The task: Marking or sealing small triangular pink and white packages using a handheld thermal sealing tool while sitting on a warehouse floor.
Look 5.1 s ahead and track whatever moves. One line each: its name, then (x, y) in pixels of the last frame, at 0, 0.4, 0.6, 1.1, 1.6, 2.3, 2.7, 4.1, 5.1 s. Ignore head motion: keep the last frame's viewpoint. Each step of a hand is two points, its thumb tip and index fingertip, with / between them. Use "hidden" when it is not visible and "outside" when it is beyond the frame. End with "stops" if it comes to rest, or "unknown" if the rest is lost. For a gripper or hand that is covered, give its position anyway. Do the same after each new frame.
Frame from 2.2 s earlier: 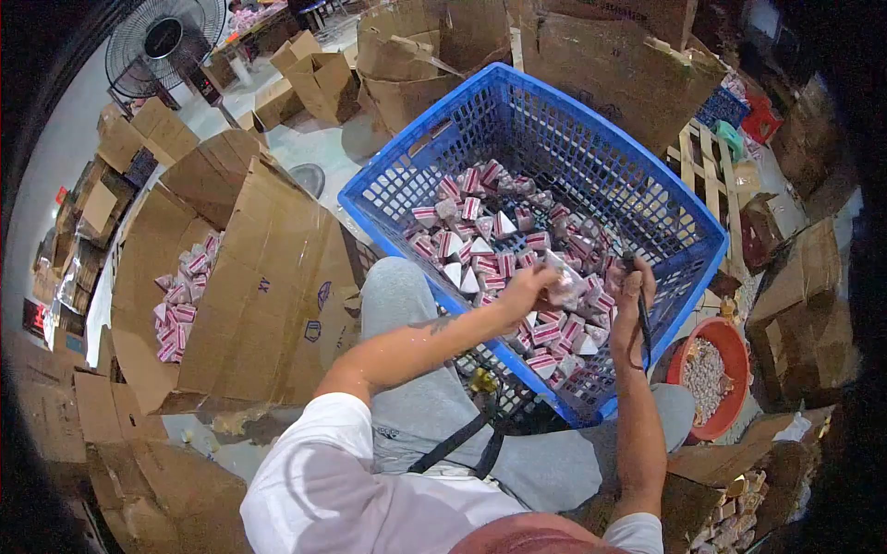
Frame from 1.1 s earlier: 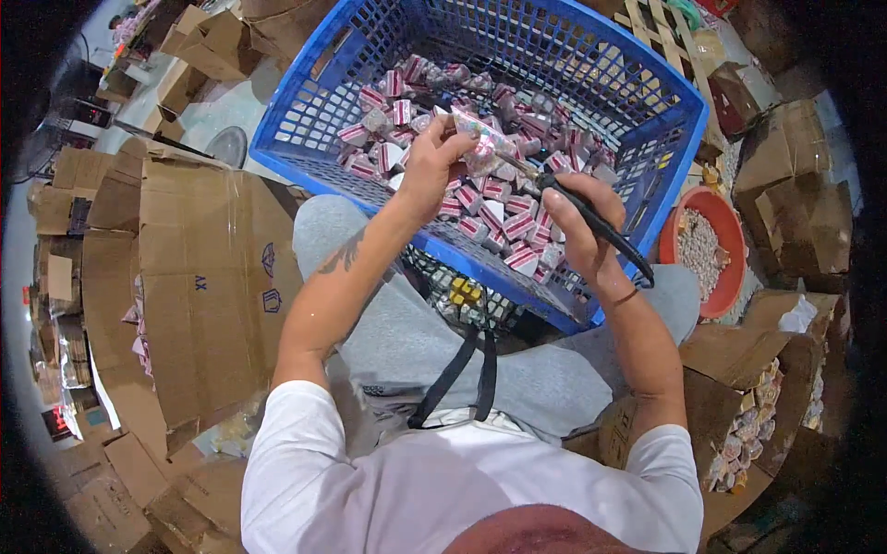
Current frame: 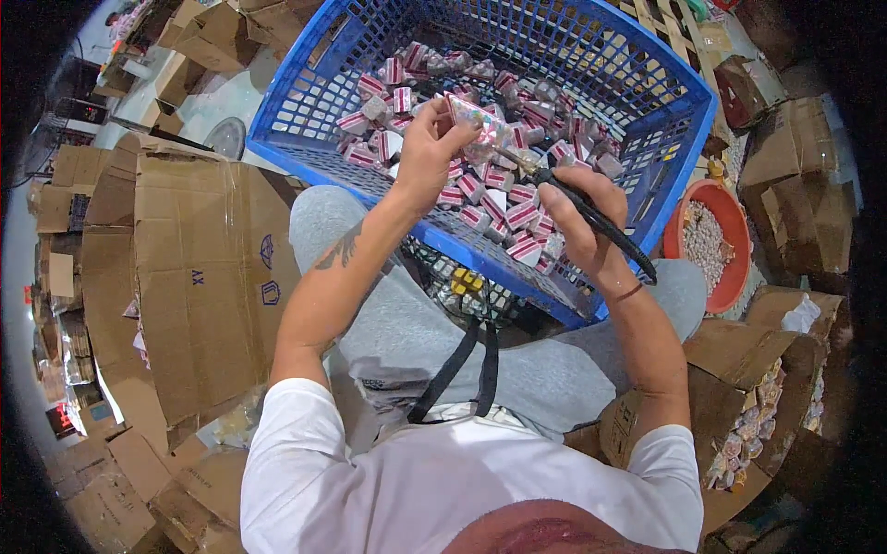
black corded thermal sealing tool: (563, 187) (563, 189) (568, 189) (567, 190) (624, 182) (589, 166) (570, 206) (656, 131) (577, 213)
pink and white triangular package: (477, 126) (476, 126) (478, 128) (479, 130) (479, 133) (450, 122) (70, 304) hidden hidden
pink and white triangular package: hidden hidden hidden hidden hidden hidden hidden (531, 162) (482, 133)
left hand: (473, 124)/(469, 111) (478, 127)/(465, 109) (479, 126)/(465, 112) (474, 125)/(468, 113) (466, 117)/(472, 112) (437, 113)/(436, 107) (81, 288)/(74, 295) (526, 152)/(526, 145) (468, 131)/(466, 111)
right hand: (545, 196)/(555, 178) (542, 194)/(554, 176) (550, 195)/(560, 175) (548, 196)/(558, 176) (611, 180)/(620, 165) (568, 160)/(571, 156) (531, 222)/(530, 212) (665, 121)/(654, 114) (554, 223)/(564, 189)

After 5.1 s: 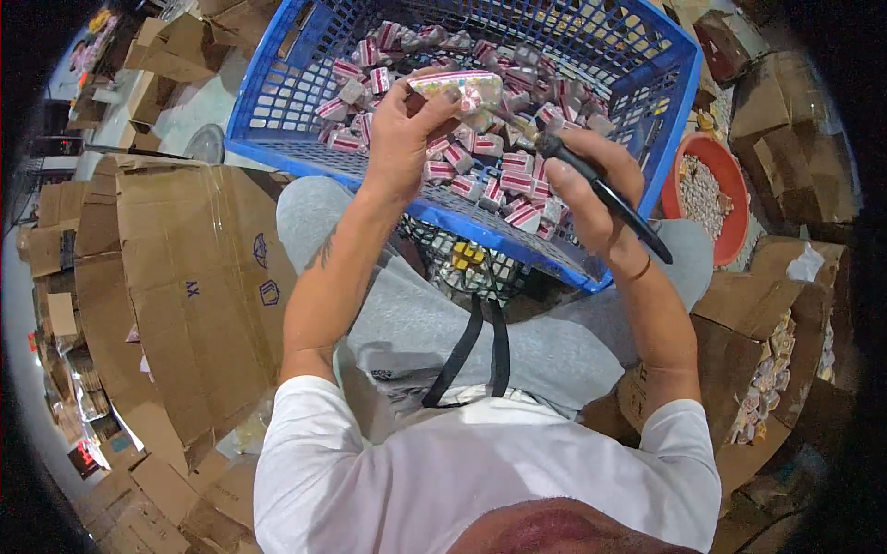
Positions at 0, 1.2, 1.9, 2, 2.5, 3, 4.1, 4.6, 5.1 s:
black corded thermal sealing tool: (571, 161) (568, 163) (565, 161) (563, 162) (572, 157) (582, 161) (695, 124) (736, 152) (710, 117)
left hand: (447, 93)/(442, 74) (458, 94)/(440, 73) (466, 100)/(444, 72) (467, 102)/(445, 73) (459, 97)/(442, 76) (459, 97)/(441, 76) (474, 162)/(488, 125) (556, 220)/(570, 194) (496, 190)/(510, 168)
right hand: (549, 173)/(555, 138) (545, 174)/(555, 141) (546, 172)/(552, 142) (542, 170)/(548, 142) (556, 165)/(561, 137) (562, 169)/(567, 144) (686, 102)/(678, 89) (747, 168)/(739, 148) (726, 126)/(711, 109)

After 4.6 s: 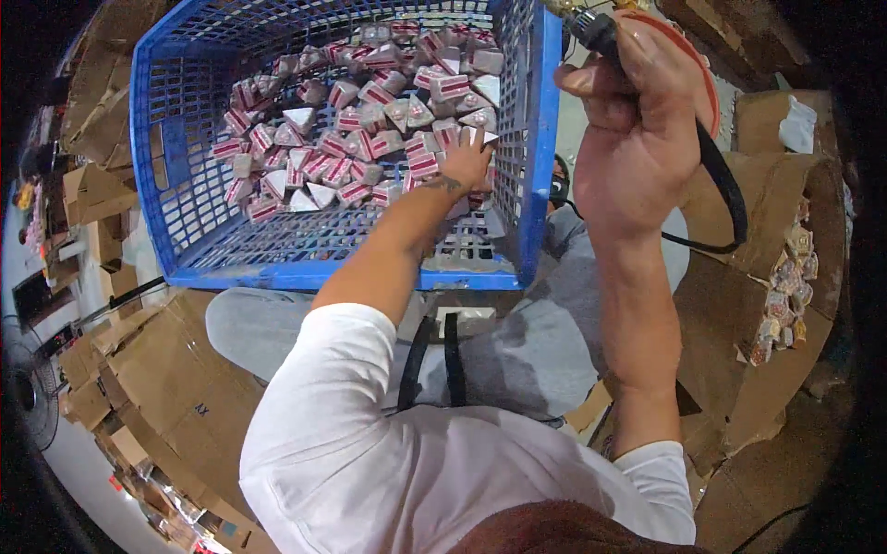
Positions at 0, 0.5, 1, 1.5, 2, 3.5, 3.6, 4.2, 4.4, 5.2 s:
black corded thermal sealing tool: (610, 42) (526, 13) (444, 30) (456, 20) (406, 57) (331, 192) (336, 199) (323, 221) stops
pink and white triangular package: hidden hidden hidden (427, 187) (262, 159) (237, 166) (243, 166) (251, 169) stops
left hand: (488, 183)/(491, 147) (410, 186)/(414, 155) (397, 183)/(393, 168) (433, 195)/(428, 175) (259, 154)/(265, 116) (219, 173)/(232, 137) (221, 174)/(234, 137) (231, 173)/(241, 135) (235, 172)/(245, 135) (249, 168)/(245, 137)
right hand: (641, 63)/(615, 32) (558, 11)/outside (421, 7)/(414, 7) outside/(439, 0) (370, 55)/(379, 36) (329, 214)/(316, 167) (329, 220)/(314, 174) (315, 240)/(307, 204) stops

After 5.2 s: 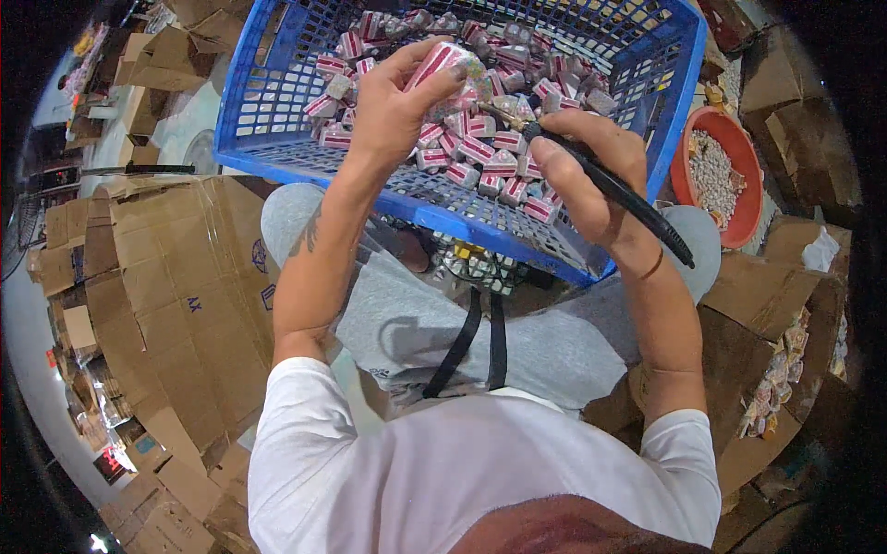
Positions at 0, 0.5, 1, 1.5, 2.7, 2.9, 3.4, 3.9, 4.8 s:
black corded thermal sealing tool: (560, 145) (583, 146) (570, 150) (664, 92) (604, 91) (578, 90) (588, 83) (588, 83) (557, 132)
pink and white triangular package: (450, 78) (456, 77) (459, 80) (94, 321) hidden hidden hidden hidden hidden
pink and white triangular package: hidden hidden hidden hidden (492, 93) (522, 134) (533, 155) (526, 153) (460, 81)
left hand: (458, 70)/(451, 46) (457, 69)/(452, 46) (458, 73)/(456, 51) (94, 293)/(85, 286) (490, 65)/(484, 62) (505, 91)/(521, 93) (528, 128)/(533, 136) (524, 138)/(530, 138) (453, 70)/(439, 65)
right hand: (542, 151)/(545, 130) (562, 148)/(565, 122) (556, 149)/(559, 125) (683, 86)/(662, 67) (576, 64)/(572, 57) (557, 65)/(560, 57) (570, 60)/(571, 58) (570, 62)/(569, 55) (539, 137)/(547, 113)

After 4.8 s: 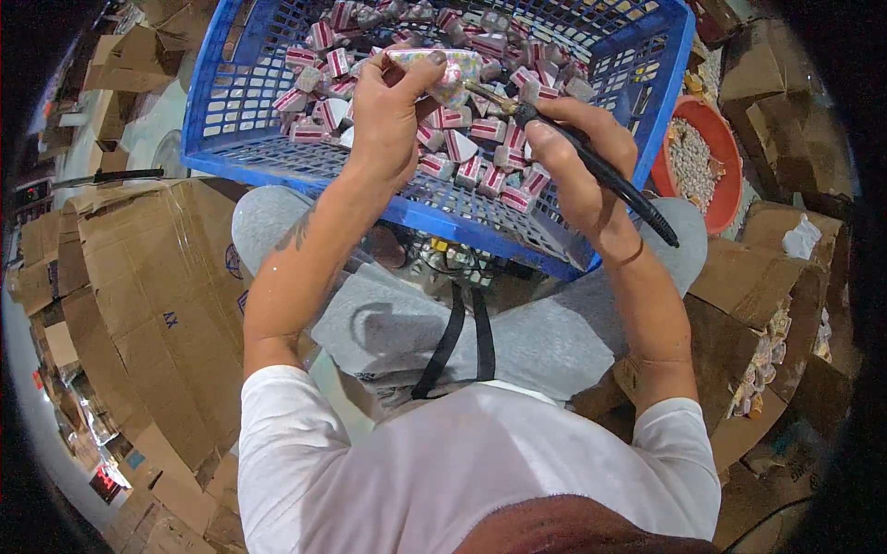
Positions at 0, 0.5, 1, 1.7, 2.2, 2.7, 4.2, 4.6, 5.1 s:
black corded thermal sealing tool: (552, 129) (553, 131) (554, 134) (569, 133) (588, 137) (643, 92) (552, 83) (537, 90) (543, 82)
pink and white triangular package: (443, 72) (446, 70) (448, 71) (452, 75) (462, 83) (200, 126) hidden hidden hidden
pink and white triangular package: hidden hidden hidden hidden hidden hidden (484, 105) (488, 134) (500, 138)
left hand: (437, 61)/(421, 56) (440, 63)/(415, 51) (447, 67)/(417, 49) (444, 66)/(422, 54) (448, 67)/(439, 59) (174, 158)/(183, 129) (474, 129)/(475, 75) (495, 125)/(494, 97) (495, 114)/(503, 105)
right hand: (533, 134)/(539, 108) (533, 134)/(538, 110) (534, 136)/(539, 112) (549, 129)/(551, 111) (571, 132)/(569, 109) (644, 82)/(628, 67) (536, 52)/(525, 58) (525, 67)/(526, 61) (536, 60)/(533, 66)

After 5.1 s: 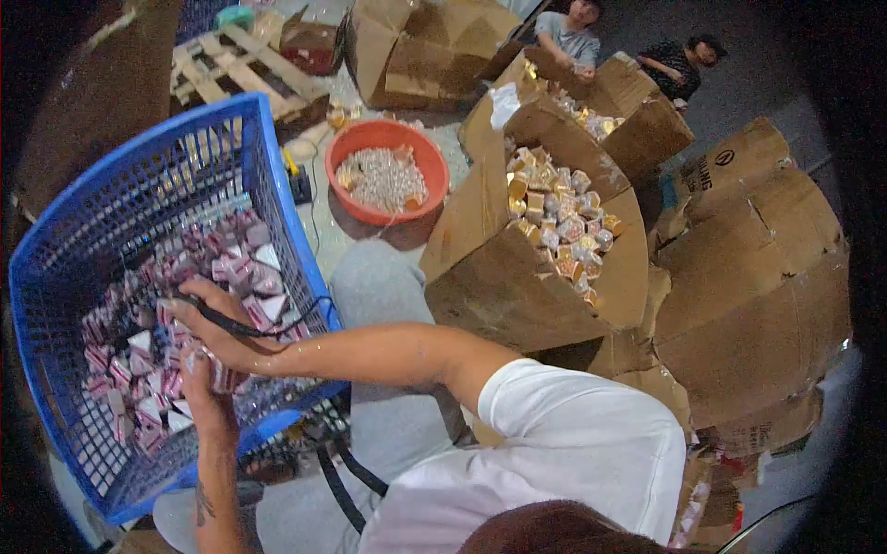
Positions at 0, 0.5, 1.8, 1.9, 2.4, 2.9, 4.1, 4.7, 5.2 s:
black corded thermal sealing tool: (197, 305) (203, 295) (213, 355) (214, 355) (215, 356) (213, 358) (215, 355) (222, 271) (219, 265)
pink and white triangular package: (215, 367) (238, 367) (160, 359) (160, 357) (158, 359) (156, 361) (158, 358) (125, 408) hidden
left hand: (197, 359)/(199, 340) (219, 355)/(236, 346) (151, 363)/(144, 356) (151, 363)/(143, 356) (152, 365)/(140, 357) (151, 365)/(140, 359) (153, 364)/(141, 357) (116, 438)/(114, 422) unknown
right hand: (176, 304)/(187, 297) (181, 314)/(184, 285) (205, 371)/(201, 354) (205, 370)/(201, 353) (206, 371)/(202, 356) (203, 375)/(198, 355) (203, 373)/(201, 354) (202, 284)/(201, 277) (218, 257)/(209, 251)

